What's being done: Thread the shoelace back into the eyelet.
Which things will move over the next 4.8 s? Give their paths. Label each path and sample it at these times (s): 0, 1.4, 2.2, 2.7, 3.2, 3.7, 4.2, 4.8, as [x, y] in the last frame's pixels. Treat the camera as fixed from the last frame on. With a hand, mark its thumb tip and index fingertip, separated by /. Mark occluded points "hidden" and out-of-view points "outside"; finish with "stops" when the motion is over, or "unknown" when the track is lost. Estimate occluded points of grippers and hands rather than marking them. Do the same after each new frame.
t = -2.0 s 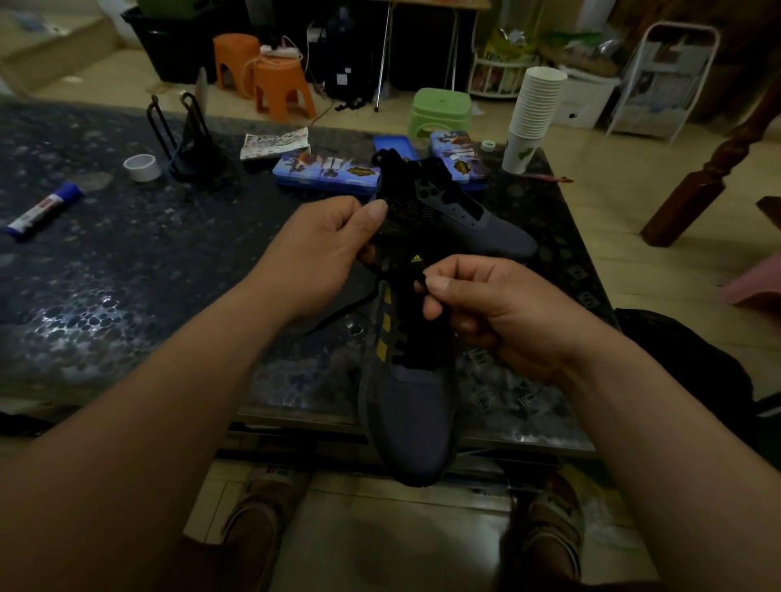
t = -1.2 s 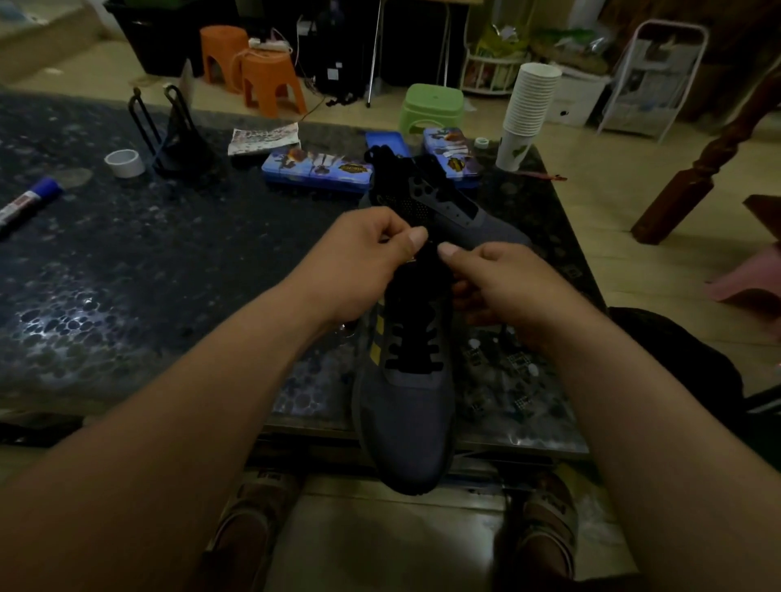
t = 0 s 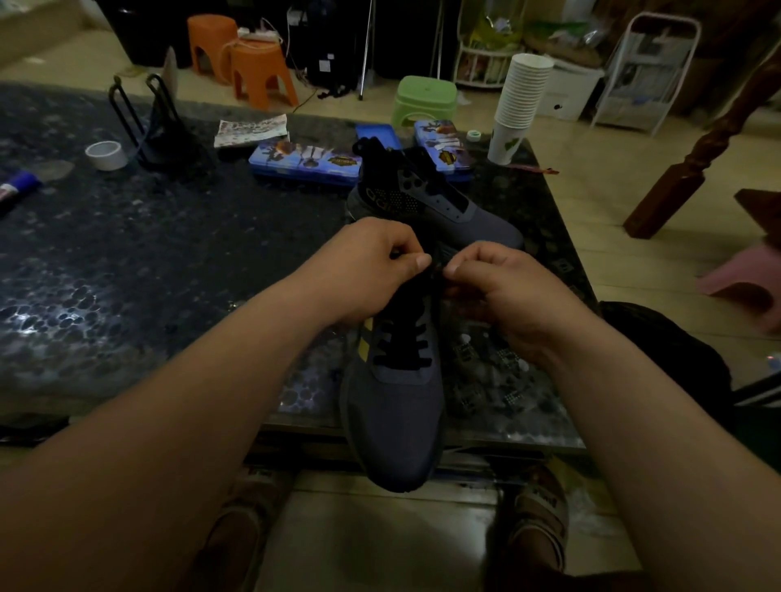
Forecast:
grey sneaker with yellow stripes: [395, 366] [399, 356] [287, 204] [280, 225] stops
grey sneaker with yellow stripes: [437, 205] [437, 205] [437, 205] [401, 194] [393, 280] [406, 339] stops
black shoelace: [405, 315] [403, 320] [280, 188] [273, 203] stops
black shoelace: hidden hidden hidden hidden [542, 290] [533, 275] [562, 323] [513, 314]
left hand: [427, 255]/[422, 270] [380, 340]/[351, 350] [287, 215]/[251, 180] [431, 234]/[416, 247] [406, 340]/[368, 326] [468, 288]/[452, 261] [535, 315]/[534, 321] [480, 216]/[490, 225]
right hand: [448, 269]/[445, 272] [440, 358]/[454, 350] [362, 218]/[361, 228] [406, 243]/[454, 220] [395, 369]/[433, 315] [502, 329]/[511, 327] [563, 293]/[553, 308] [556, 359]/[570, 359]

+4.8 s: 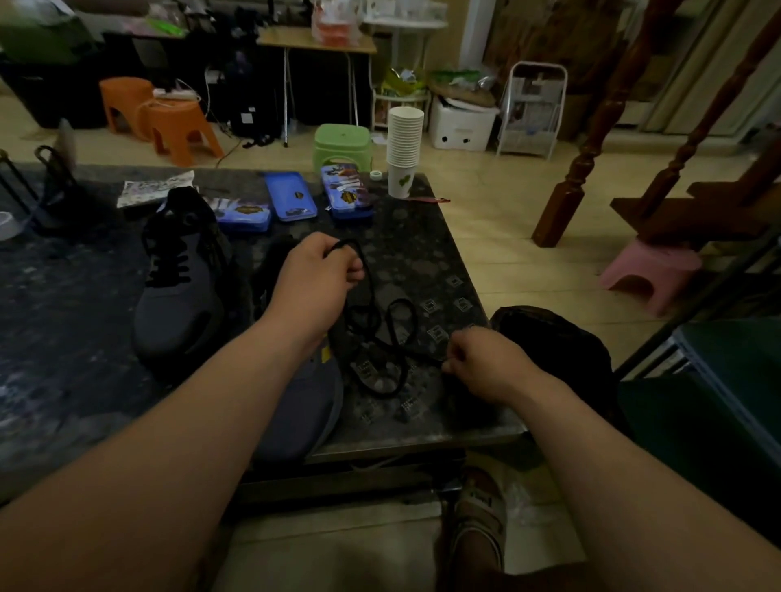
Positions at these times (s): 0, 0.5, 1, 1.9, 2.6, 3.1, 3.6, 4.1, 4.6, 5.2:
grey sneaker with yellow stripes: [303, 372] [303, 372] [303, 372] [303, 372] [303, 372] [303, 372] [285, 357] [283, 356] [282, 354] [277, 351]
black shoelace: [381, 330] [377, 326] [366, 314] [360, 325] [311, 385] [282, 385] [286, 389] [288, 387] [287, 391] [294, 395]
left hand: [346, 250]/[355, 257] [325, 229]/[334, 237] [325, 225]/[338, 218] [323, 292]/[339, 309] [227, 337]/[235, 348] [243, 365]/[237, 381] [244, 362]/[237, 382] [244, 357]/[241, 376] [258, 363]/[243, 378] [274, 380]/[242, 378]
right hand: [445, 364]/[457, 362] [461, 312]/[437, 299] [365, 377]/[377, 365] [424, 318]/[403, 302] [326, 286]/[319, 297] [259, 334]/[268, 354] [269, 340]/[263, 355] [271, 342]/[264, 355] [273, 358]/[267, 373] [289, 327]/[285, 339]

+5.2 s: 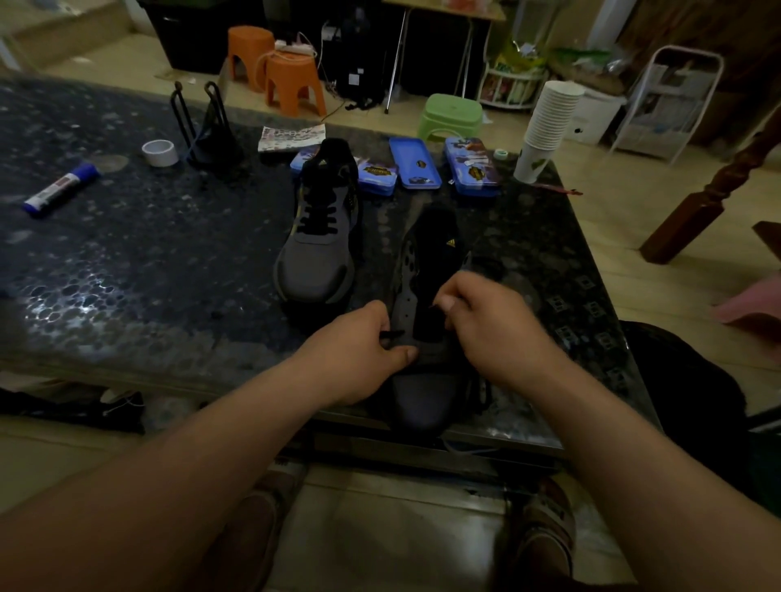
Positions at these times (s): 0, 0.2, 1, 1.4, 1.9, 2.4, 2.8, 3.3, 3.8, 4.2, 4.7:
grey sneaker with yellow stripes: [427, 320] [432, 321] [438, 324] [442, 316] [447, 318] [454, 338] [454, 338] [453, 327] [449, 326] [452, 325] [457, 318]
black shoelace: [464, 370] [486, 342] [443, 310] [491, 294] [519, 280] [506, 315] [496, 326] [480, 345] [474, 352] [472, 351] [468, 337]
left hand: [416, 348]/[388, 339] [415, 348]/[383, 343] [454, 375]/[407, 327] [468, 421]/[398, 324] [455, 393]/[399, 343] [493, 247]/[491, 254] [436, 250]/[420, 247] [437, 331]/[439, 335] [441, 336]/[449, 339] [440, 332]/[461, 333] [451, 316]/[446, 327]
right hand: [441, 298]/[435, 310] [548, 248]/[538, 248] [443, 294]/[446, 308] [528, 247]/[536, 251] [608, 225]/[618, 218] [522, 259]/[522, 264] [510, 308]/[506, 320] [470, 320]/[471, 336] [466, 336]/[473, 351] [467, 334]/[474, 352] [443, 347]/[471, 336]

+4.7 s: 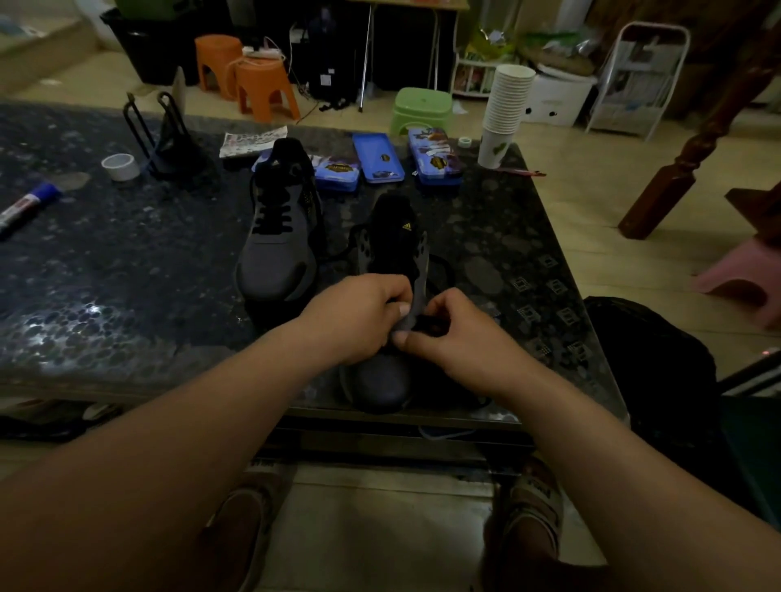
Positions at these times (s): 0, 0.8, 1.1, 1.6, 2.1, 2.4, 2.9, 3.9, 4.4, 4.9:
grey sneaker with yellow stripes: [390, 300] [379, 305] [380, 305] [371, 300] [371, 300] [371, 300] [371, 300] [371, 300] [371, 300] [352, 289]
black shoelace: [421, 321] [391, 255] [404, 292] [405, 293] [387, 288] [394, 291] [388, 236] [387, 126] [394, 172] [373, 228]
left hand: [404, 302]/[399, 313] [353, 179]/[363, 185] [405, 332]/[397, 294] [397, 275]/[381, 288] [364, 258]/[336, 277] [374, 258]/[349, 256] [379, 139]/[394, 164] outside [395, 164]/[400, 191] [378, 161]/[392, 174]
right hand: [394, 332]/[425, 320] [388, 287]/[399, 299] [397, 257]/[406, 282] [421, 271]/[413, 264] [400, 271]/[398, 293] [405, 261]/[397, 283] [419, 145]/[402, 166] outside/[381, 8] [399, 17]/[388, 51] [363, 265]/[378, 287]

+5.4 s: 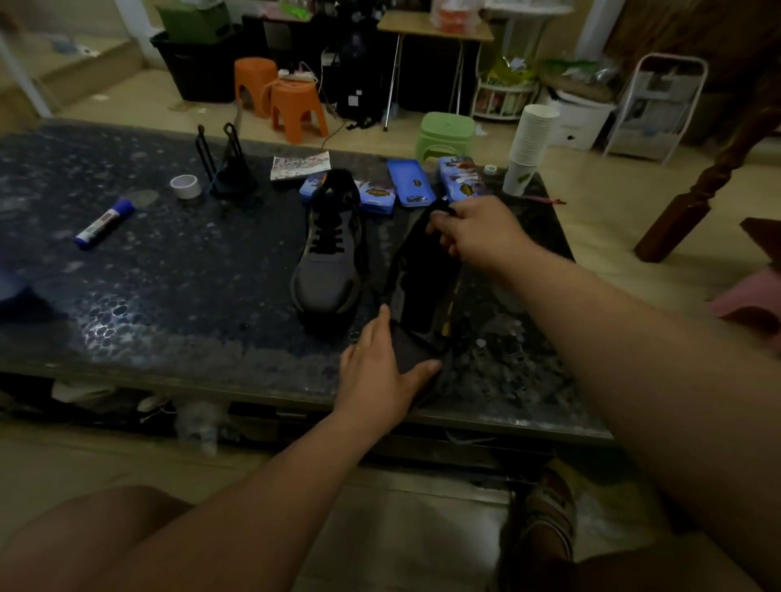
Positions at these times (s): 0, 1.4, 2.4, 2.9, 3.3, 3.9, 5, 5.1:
grey sneaker with yellow stripes: [421, 305] [412, 310] [434, 309] [441, 312] [440, 310] [424, 309] stops
black shoelace: [412, 256] [423, 264] [437, 284] [449, 277] [447, 275] [441, 280] [429, 274] [429, 275]
left hand: [436, 356]/[381, 301] [447, 205]/[445, 227] [421, 291]/[417, 288] [440, 294]/[423, 284] [433, 278]/[425, 282] [420, 275]/[413, 277] [416, 261]/[410, 257] [419, 258]/[411, 256]
right hand: [436, 213]/[432, 233] [411, 287]/[417, 301] [426, 253]/[424, 264] [446, 248]/[439, 258] [454, 265]/[443, 271] [458, 251]/[456, 270] [446, 260]/[442, 254] [446, 255]/[443, 252]

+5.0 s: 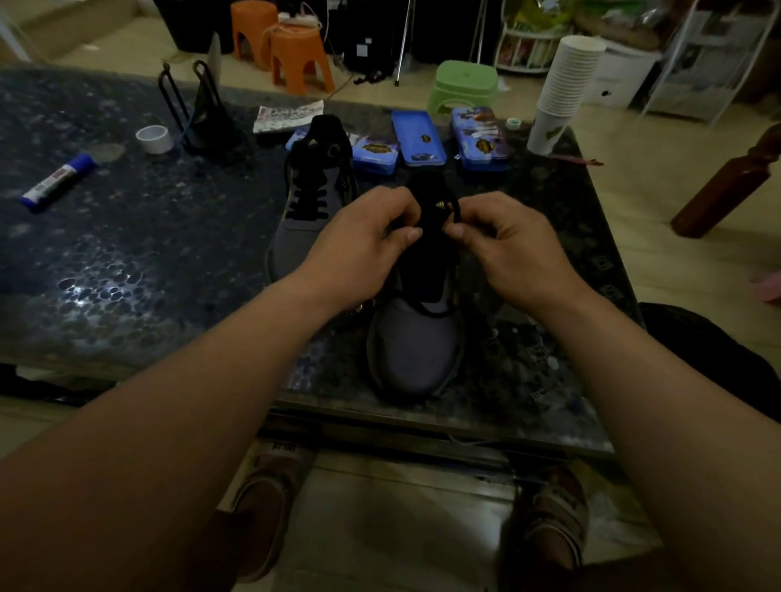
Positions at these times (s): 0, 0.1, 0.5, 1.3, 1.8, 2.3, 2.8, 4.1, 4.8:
black shoelace: [430, 250] [430, 251] [431, 240] [422, 290] [424, 293] [434, 301] [438, 301] [437, 282] [445, 272]
left hand: [414, 233]/[405, 228] [417, 228]/[407, 226] [421, 211]/[416, 211] [412, 301]/[409, 296] [411, 298]/[396, 291] [423, 310]/[418, 313] [425, 306]/[415, 311] [427, 278]/[418, 285] [441, 259]/[429, 263]
right hand: [452, 232]/[448, 224] [452, 226]/[449, 221] [453, 212]/[453, 215] [434, 300]/[434, 288] [438, 301]/[456, 299] [448, 311]/[456, 309] [452, 302]/[460, 315] [447, 279]/[455, 285] [458, 263]/[463, 271]

